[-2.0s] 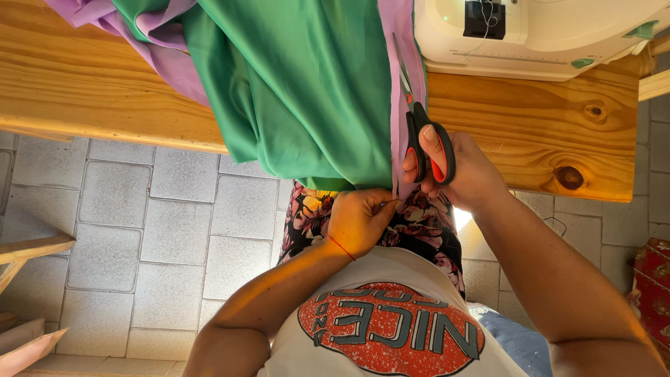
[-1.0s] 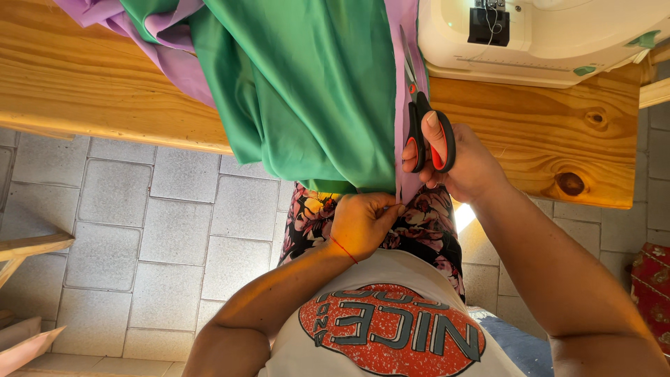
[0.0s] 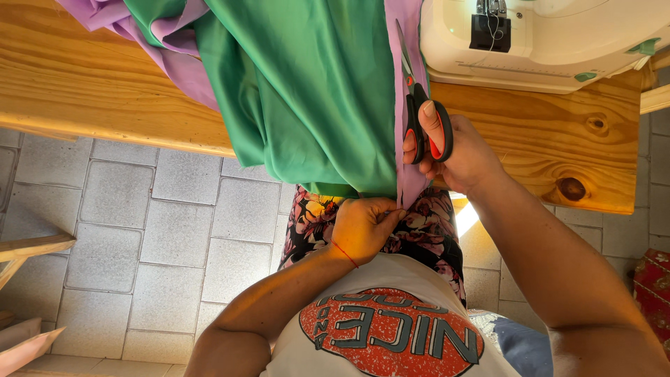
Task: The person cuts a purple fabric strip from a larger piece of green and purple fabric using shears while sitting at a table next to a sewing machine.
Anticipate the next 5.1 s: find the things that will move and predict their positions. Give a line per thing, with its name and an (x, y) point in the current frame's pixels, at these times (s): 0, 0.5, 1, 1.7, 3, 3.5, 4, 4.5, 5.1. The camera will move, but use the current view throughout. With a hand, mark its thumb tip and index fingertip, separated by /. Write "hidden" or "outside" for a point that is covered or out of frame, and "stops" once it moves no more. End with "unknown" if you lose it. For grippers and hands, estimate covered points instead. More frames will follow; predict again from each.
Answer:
black and red shears: (416, 92) (417, 85) (415, 74) (412, 59) (409, 47) (405, 41) (405, 38) (401, 33) (399, 25)
left hand: (399, 210)/(402, 215) (399, 211)/(401, 217) (398, 211)/(400, 218) (398, 213)/(401, 220) (396, 219)/(399, 225) (399, 228)/(391, 241) (399, 230)/(392, 243) (399, 231)/(390, 243) (401, 236)/(392, 246)
right hand: (421, 101)/(406, 146) (420, 93)/(405, 138) (417, 83)/(404, 129) (414, 64)/(400, 113) (407, 56)/(399, 101) (404, 47)/(396, 98) (403, 44)/(396, 96) (397, 40)/(393, 90) (397, 31)/(387, 84)

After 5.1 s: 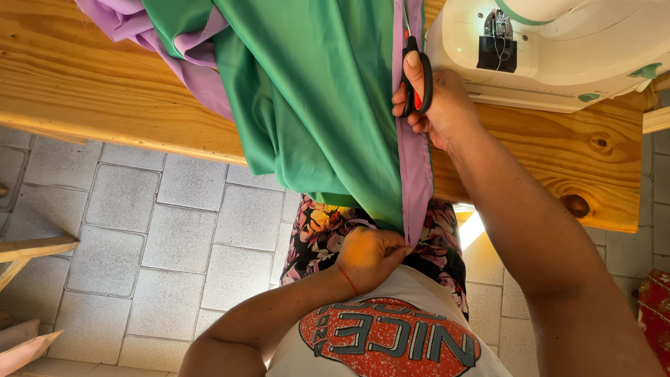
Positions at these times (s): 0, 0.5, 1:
black and red shears: (411, 45) (409, 49) (457, 139)
left hand: (407, 247)/(398, 257) (405, 247)/(393, 259) (339, 149)/(360, 134)
right hand: (410, 50)/(397, 100) (404, 55)/(401, 101) (413, 187)/(435, 153)

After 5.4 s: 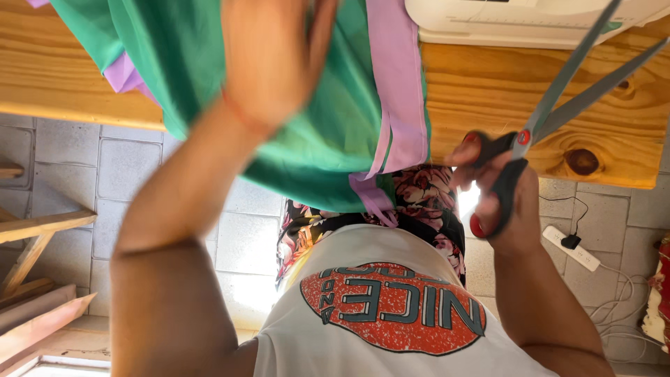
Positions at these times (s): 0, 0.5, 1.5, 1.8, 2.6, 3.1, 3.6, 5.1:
black and red shears: (523, 140) (434, 231) (421, 198) (417, 182) (412, 162) (410, 155) (404, 141) (395, 108)
green fabric with purple trim: (298, 89) (297, 124) (296, 132) (294, 133) (289, 129) (286, 129) (285, 127) (278, 127)
left hand: outside/(323, 5) (376, 195)/(362, 188) (399, 216)/(392, 235) (402, 220)/(404, 232) (393, 220)/(397, 233) (394, 218)/(396, 232) (391, 220)/(396, 233) (390, 221)/(386, 243)
right hand: (481, 216)/(459, 155) (447, 270)/(426, 281) (430, 221)/(413, 247) (427, 205)/(408, 237) (417, 179)/(410, 214) (417, 170)/(407, 209) (410, 155)/(403, 196) (397, 116)/(389, 161)

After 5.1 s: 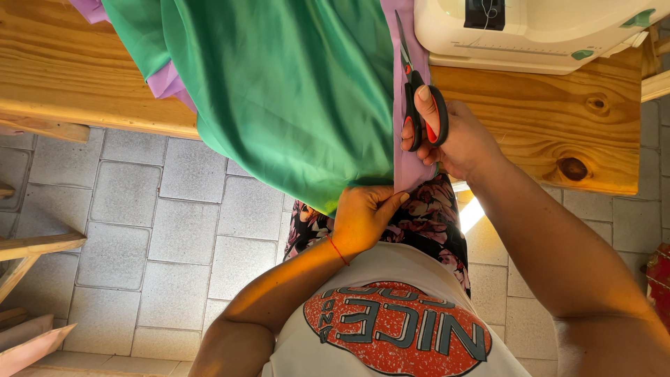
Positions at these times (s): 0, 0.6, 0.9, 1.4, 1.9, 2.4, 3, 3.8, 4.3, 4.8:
black and red shears: (414, 81) (412, 68) (410, 65) (411, 50) (407, 47) (404, 39) (404, 27) (403, 19) (403, 10) (400, 13)
left hand: (402, 191)/(397, 212) (400, 194)/(394, 217) (400, 193)/(388, 218) (404, 199)/(394, 214) (403, 201)/(385, 218) (403, 202)/(384, 220) (403, 204)/(384, 222) (404, 209)/(382, 226) (404, 215)/(385, 234) (409, 224)/(381, 233)
right hand: (416, 86)/(404, 133) (414, 72)/(401, 121) (412, 70)/(403, 117) (415, 55)/(402, 107) (412, 51)/(400, 102) (408, 42)/(400, 93) (407, 25)/(397, 81) (407, 16)/(393, 72) (409, 7)/(390, 65) (404, 12)/(389, 66)

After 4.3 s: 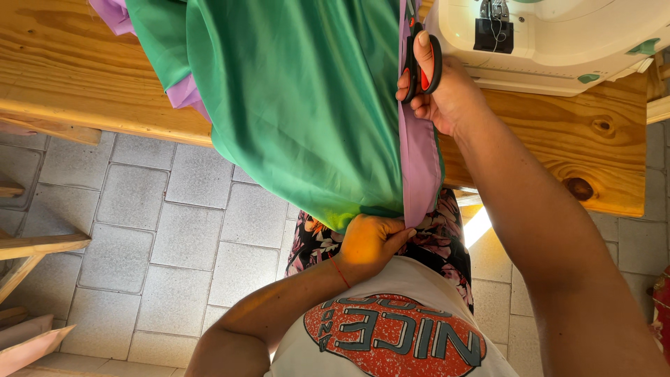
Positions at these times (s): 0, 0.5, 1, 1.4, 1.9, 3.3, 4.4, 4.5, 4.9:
black and red shears: (418, 32) (414, 35) (416, 33) (416, 39) (423, 86) (469, 146) (538, 158) (530, 157) (472, 171)
green fabric with purple trim: (312, 111) (312, 113) (313, 113) (313, 113) (296, 99) (304, 99) (307, 102) (308, 103) (322, 101)
left hand: (412, 229)/(392, 247) (416, 238)/(388, 246) (420, 251)/(396, 258) (415, 257)/(396, 263) (396, 9)/(392, 10) (405, 15)/(404, 19) (421, 4)/(416, 9) (424, 5)/(425, 5) (456, 4)/(458, 13)
right hand: (424, 30)/(403, 83) (419, 34)/(402, 84) (421, 31)/(399, 84) (421, 39)/(404, 89) (428, 102)/(408, 144) (481, 207)/(434, 197) (464, 192)/(496, 172) (463, 194)/(498, 176) (485, 221)/(454, 219)

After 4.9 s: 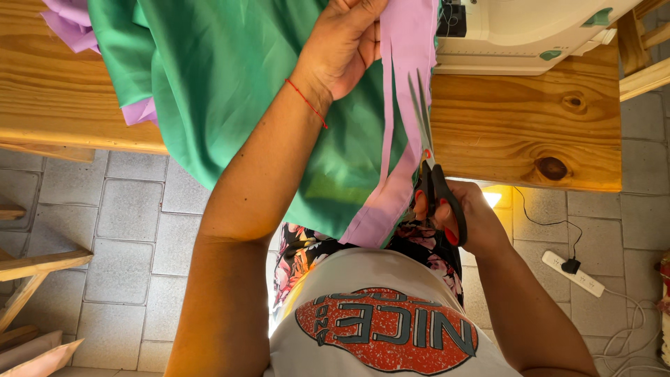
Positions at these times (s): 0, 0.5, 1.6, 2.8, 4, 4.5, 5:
black and red shears: (429, 160) (425, 146) (426, 135) (413, 156) (408, 160) (409, 160) (409, 149)
left hand: outside/(394, 2) outside outside (388, 107)/(393, 67) (390, 115)/(387, 65) (398, 123)/(383, 65) (398, 127)/(386, 67)
right hand: (441, 210)/(420, 210) (433, 193)/(418, 201) (426, 183)/(418, 188) (413, 196)/(406, 206) (420, 199)/(406, 216) (412, 198)/(410, 218) (416, 186)/(402, 202)

